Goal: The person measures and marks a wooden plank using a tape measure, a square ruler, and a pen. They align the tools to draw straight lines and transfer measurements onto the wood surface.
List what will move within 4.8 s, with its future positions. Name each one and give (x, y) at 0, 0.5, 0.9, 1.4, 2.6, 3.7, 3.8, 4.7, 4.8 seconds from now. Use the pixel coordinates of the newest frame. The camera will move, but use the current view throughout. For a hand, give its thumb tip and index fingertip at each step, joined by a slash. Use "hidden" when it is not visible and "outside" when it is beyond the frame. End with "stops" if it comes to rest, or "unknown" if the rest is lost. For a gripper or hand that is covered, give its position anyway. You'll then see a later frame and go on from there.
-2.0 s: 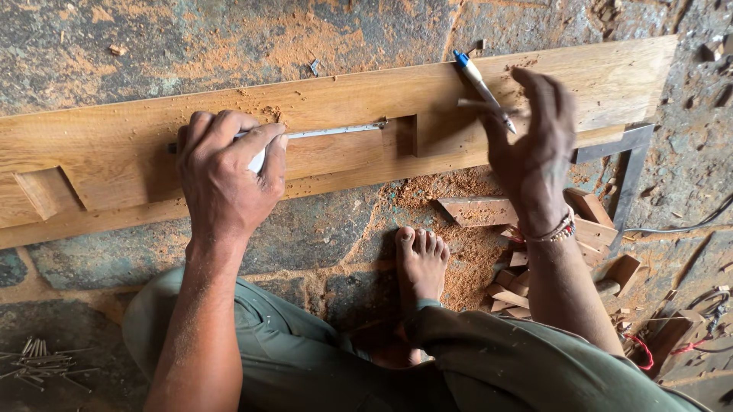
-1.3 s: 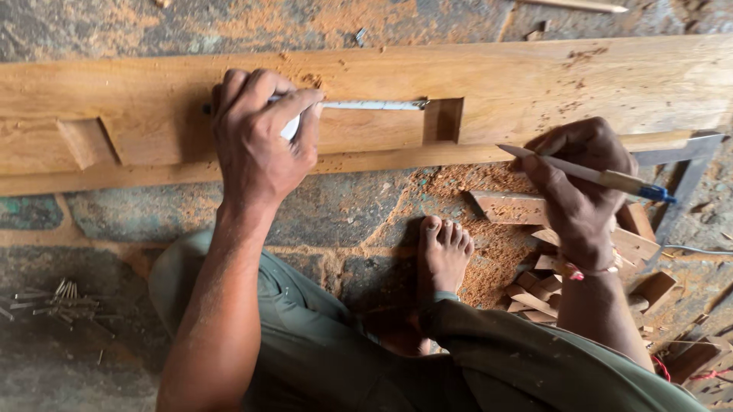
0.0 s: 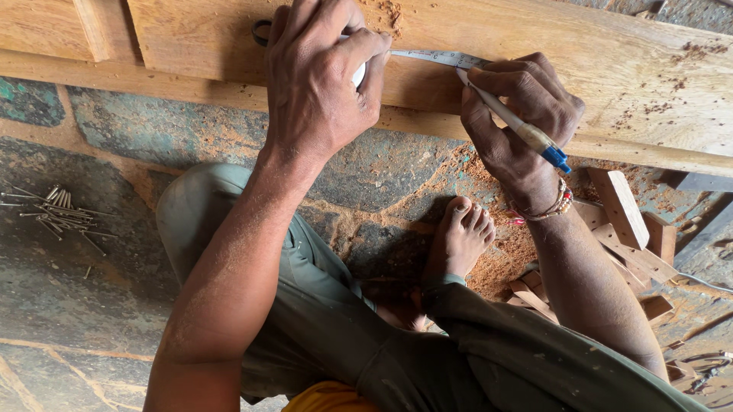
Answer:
white and blue tape measure: (354, 73) (348, 76) (373, 82) (433, 92) (629, 132) (611, 128) stops
white pen with blue end: (515, 122) (512, 122) (619, 134) (624, 126) (674, 155) (686, 134) stops
left hand: (373, 53)/(376, 52) (369, 56)/(372, 55) (398, 69)/(400, 70) (458, 66)/(466, 64) (612, 114)/(623, 140) (618, 143)/(620, 154) (619, 144)/(619, 154) (612, 139)/(620, 159) (613, 142)/(621, 158)
right hand: (472, 85)/(474, 82) (472, 88)/(474, 88) (586, 102)/(584, 89) (589, 85)/(603, 72) (653, 153)/(657, 130) (626, 143)/(628, 120) stops

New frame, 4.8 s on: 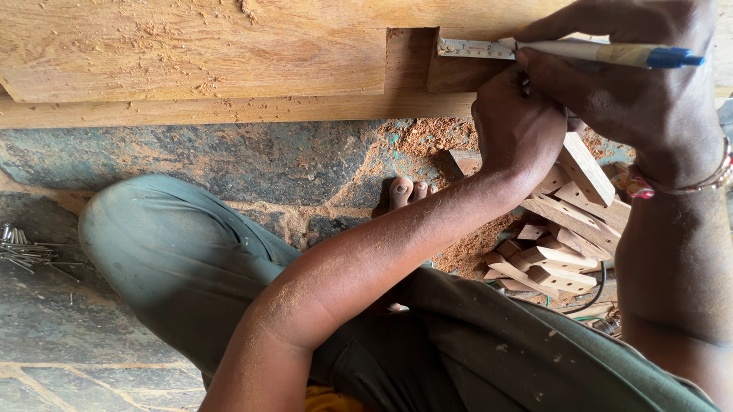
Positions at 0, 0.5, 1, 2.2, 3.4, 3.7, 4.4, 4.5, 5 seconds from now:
white and blue tape measure: (550, 59) (549, 56) (550, 53) (411, 148) (402, 149) stops
white pen with blue end: (609, 53) (605, 47) (607, 44) (692, 159) (511, 146) (492, 163) (524, 82) (524, 80) (516, 94)
dark metal try square: (714, 115) (714, 115) (714, 115) (714, 115) outside outside outside stops
left hand: (553, 74)/(565, 92) (544, 67)/(559, 92) (552, 66)/(562, 86) (416, 151)/(390, 156) outside outside outside outside outside
right hand: (540, 68)/(542, 48) (544, 64)/(541, 43) (534, 57)/(543, 40) (670, 150)/(692, 134) (446, 125)/(523, 104) (458, 141)/(487, 124) (502, 48)/(507, 35) (502, 48)/(506, 36) (494, 48)/(498, 49)

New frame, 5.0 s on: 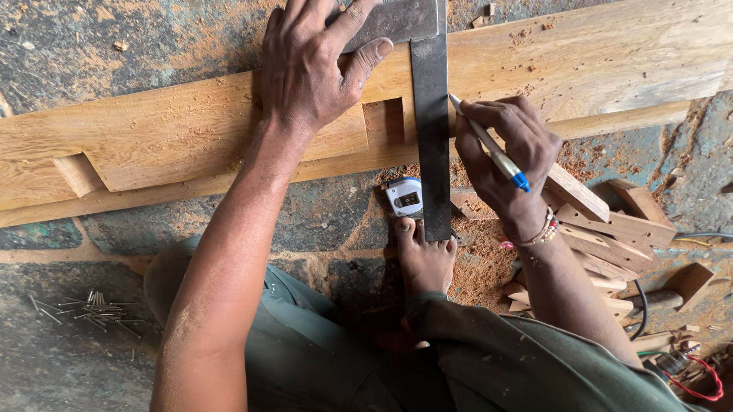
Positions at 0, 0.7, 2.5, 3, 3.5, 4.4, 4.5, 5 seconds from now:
white pen with blue end: (490, 143) (498, 146) (367, 168) (374, 147) (371, 135) (420, 163) (529, 172) (595, 209)
dark metal try square: (429, 66) (429, 67) hidden hidden (318, 92) (311, 93) (292, 95) (277, 114)
right hand: (463, 111)/(467, 111) (472, 118)/(475, 112) (347, 150)/(339, 133) (350, 129)/(350, 122) (346, 116)/(344, 106) (392, 135)/(389, 108) (508, 138)/(510, 114) (571, 185)/(575, 182)

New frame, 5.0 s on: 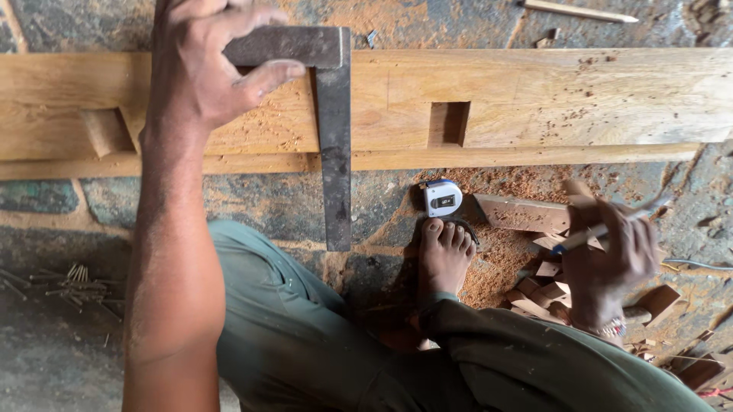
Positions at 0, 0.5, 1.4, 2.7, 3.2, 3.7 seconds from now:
white pen with blue end: (607, 227) (496, 107) (578, 102) (563, 130) (573, 129) (579, 126)
dark metal try square: (333, 97) (339, 178) stops
bevelled wooden block with three holes: (584, 212) (425, 93) (460, 90) (484, 91) (465, 94) (449, 96)
left hand: (289, 74)/(264, 24) (381, 105)/(371, 52) (400, 109)/(396, 68) (379, 113)/(384, 74) (397, 109)/(389, 54) (404, 108)/(402, 56)
right hand: (586, 203)/(592, 201) (437, 133)/(464, 91) (524, 106)/(554, 85) (522, 118)/(545, 120) (527, 117)/(557, 112) (532, 116)/(563, 109)

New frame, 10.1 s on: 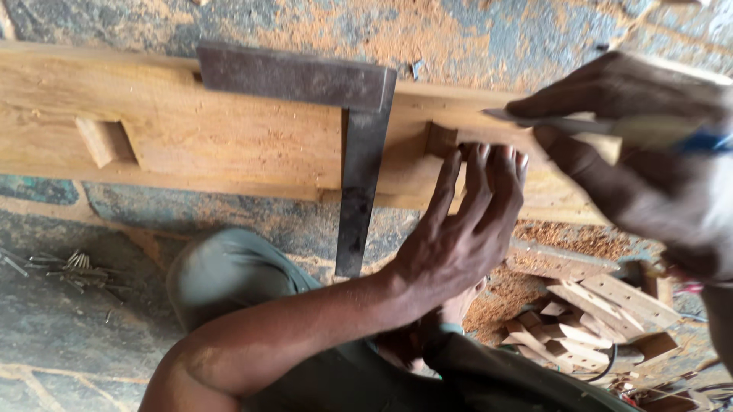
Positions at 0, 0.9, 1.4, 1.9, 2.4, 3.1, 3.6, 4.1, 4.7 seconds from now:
white pen with blue end: (613, 128) (534, 115) (686, 135) (682, 135) (559, 127) (679, 153) (707, 195) (651, 141) (673, 131)
bevelled wooden block with three holes: (521, 140) (496, 140) (505, 140) (507, 139) (500, 146) (507, 141) (497, 140) (499, 144) (492, 137)
left hand: (496, 196)/(508, 154) (513, 213)/(502, 170) (493, 182)/(515, 147) (492, 191)/(515, 150) (507, 206)/(496, 172) (492, 189)/(514, 149) (489, 184)/(502, 149) (496, 198)/(505, 153) (484, 196)/(498, 155)
right hand: (546, 127)/(540, 125) (494, 133)/(491, 111) (607, 141)/(615, 128) (626, 146)/(631, 132) (531, 144)/(517, 122) (614, 148)/(618, 129) (655, 185)/(666, 165) (600, 150)/(603, 137) (626, 135)/(624, 128)

